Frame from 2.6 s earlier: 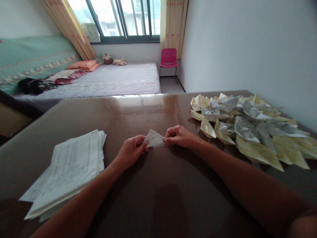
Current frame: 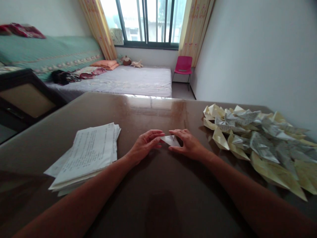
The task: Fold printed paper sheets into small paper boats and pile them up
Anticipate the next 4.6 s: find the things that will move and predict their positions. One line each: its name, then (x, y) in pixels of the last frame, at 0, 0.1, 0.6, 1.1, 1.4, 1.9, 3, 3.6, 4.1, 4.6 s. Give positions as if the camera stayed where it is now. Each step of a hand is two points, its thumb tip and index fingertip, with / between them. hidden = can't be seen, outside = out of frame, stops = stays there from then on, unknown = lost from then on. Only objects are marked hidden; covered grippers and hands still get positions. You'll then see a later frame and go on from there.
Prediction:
white printed origami paper: (170, 141) (171, 141) (169, 143) (170, 143) (170, 143) (168, 142) (166, 150) stops
left hand: (162, 139)/(163, 133) (163, 140)/(164, 134) (169, 146)/(171, 139) (169, 146)/(171, 136) (169, 146)/(172, 136) (168, 148)/(166, 134) (159, 153)/(161, 154) (165, 157)/(169, 144) (166, 153)/(167, 151) (170, 169)/(172, 154)
right hand: (170, 148)/(169, 132) (171, 148)/(169, 132) (165, 153)/(165, 135) (168, 149)/(164, 136) (171, 148)/(164, 138) (170, 144)/(164, 131) (177, 153)/(169, 152) (173, 149)/(170, 148) (171, 148)/(169, 145) (172, 146)/(169, 144)

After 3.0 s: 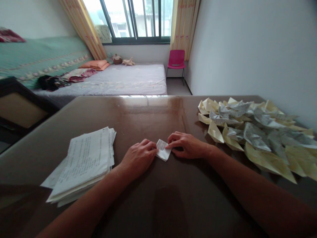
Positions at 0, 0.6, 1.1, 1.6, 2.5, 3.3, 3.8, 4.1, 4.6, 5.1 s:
white printed origami paper: (163, 150) (166, 151) (165, 151) (164, 150) (161, 153) (161, 156) (163, 154) (162, 156) (164, 160) (164, 160)
left hand: (156, 154)/(158, 154) (163, 157)/(166, 143) (163, 153)/(164, 151) (168, 168)/(169, 153) (165, 169)/(165, 158) (156, 163)/(157, 156) (156, 160)/(159, 155) (161, 165)/(160, 156) (157, 160)/(157, 160) (157, 158)/(160, 153)
right hand: (173, 151)/(166, 151) (170, 148)/(167, 148) (168, 147)/(166, 144) (169, 145)/(166, 143) (168, 155)/(159, 145) (169, 148)/(159, 140) (172, 159)/(164, 152) (169, 158)/(165, 157) (167, 154)/(164, 153) (164, 151)/(166, 150)

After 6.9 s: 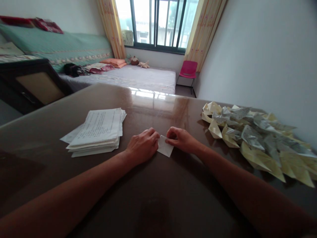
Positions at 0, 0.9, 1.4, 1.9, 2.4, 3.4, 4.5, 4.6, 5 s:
white printed origami paper: (165, 146) (164, 139) (165, 137) (165, 137) (165, 136) (162, 137) (161, 135) (161, 135) (163, 135)
left hand: (158, 142)/(158, 139) (160, 143)/(161, 143) (159, 136)/(162, 134) (159, 138)/(164, 135) (157, 143)/(162, 139) (157, 142)/(161, 134) (162, 138)/(166, 131) (162, 139)/(166, 131) (162, 140)/(167, 128)
right hand: (166, 141)/(168, 139) (168, 142)/(165, 139) (170, 137)/(169, 137) (169, 137)/(169, 134) (173, 144)/(169, 141) (170, 139)/(163, 134) (165, 141)/(162, 138) (166, 142)/(162, 138) (166, 139)/(163, 134)

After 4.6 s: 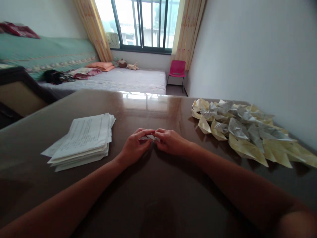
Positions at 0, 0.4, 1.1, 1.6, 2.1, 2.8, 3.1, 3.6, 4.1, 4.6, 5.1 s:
white printed origami paper: (151, 137) (154, 137) (154, 142) (153, 143) (153, 142) (153, 139) (152, 143) (153, 139) (151, 138) (152, 140) (152, 141)
left hand: (152, 141)/(156, 133) (153, 142)/(157, 129) (149, 143)/(149, 139) (147, 148)/(150, 148) (152, 146)/(154, 136) (150, 137)/(150, 141) (151, 138)/(151, 142) (149, 134)/(150, 136) (145, 131)/(146, 133) (150, 136)/(149, 138) (149, 137)/(149, 139)
right hand: (157, 144)/(153, 140) (157, 140)/(154, 135) (160, 142)/(156, 138) (162, 145)/(157, 144) (153, 147)/(157, 139) (154, 147)/(156, 147) (154, 140)/(156, 141) (154, 135)/(160, 140) (156, 134)/(156, 135) (155, 135)/(156, 137) (154, 137)/(154, 135)

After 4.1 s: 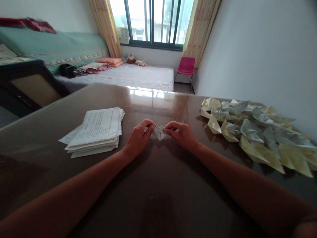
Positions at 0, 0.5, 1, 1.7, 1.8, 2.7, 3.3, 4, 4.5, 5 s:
white printed origami paper: (159, 133) (161, 136) (161, 137) (160, 120) (160, 120) (162, 130) (162, 131) (162, 135) (162, 136) (166, 135)
left hand: (155, 126)/(155, 128) (159, 131)/(158, 133) (158, 132)/(157, 134) (148, 119)/(147, 121) (149, 119)/(147, 121) (156, 134)/(153, 134) (160, 135)/(156, 135) (161, 137)/(159, 132) (159, 138)/(159, 136) (155, 139)/(157, 135)
right hand: (165, 130)/(165, 131) (164, 131)/(165, 133) (163, 132)/(163, 131) (176, 117)/(176, 119) (175, 117)/(175, 120) (170, 125)/(169, 121) (166, 135)/(166, 131) (163, 137)/(164, 138) (167, 136)/(168, 137) (179, 140)/(177, 133)

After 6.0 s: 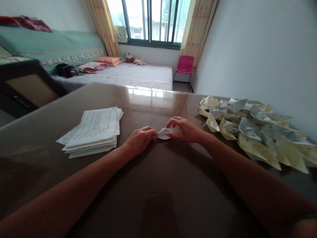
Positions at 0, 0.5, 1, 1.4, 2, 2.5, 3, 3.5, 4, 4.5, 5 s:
white printed origami paper: (164, 134) (163, 135) (163, 136) (169, 122) (231, 110) hidden hidden hidden hidden hidden hidden
left hand: (155, 136)/(158, 138) (156, 136)/(158, 137) (158, 137)/(158, 139) (155, 131)/(157, 121) (155, 138)/(159, 136) (105, 140)/(101, 133) (106, 132)/(104, 128) (105, 131)/(101, 130) (104, 140)/(104, 133) (102, 142)/(101, 135) (107, 139)/(103, 132)
right hand: (169, 136)/(168, 129) (167, 136)/(166, 138) (166, 136)/(165, 138) (175, 126)/(174, 127) (225, 113)/(224, 111) (178, 152)/(174, 151) (182, 155)/(177, 153) (182, 157)/(177, 156) stops

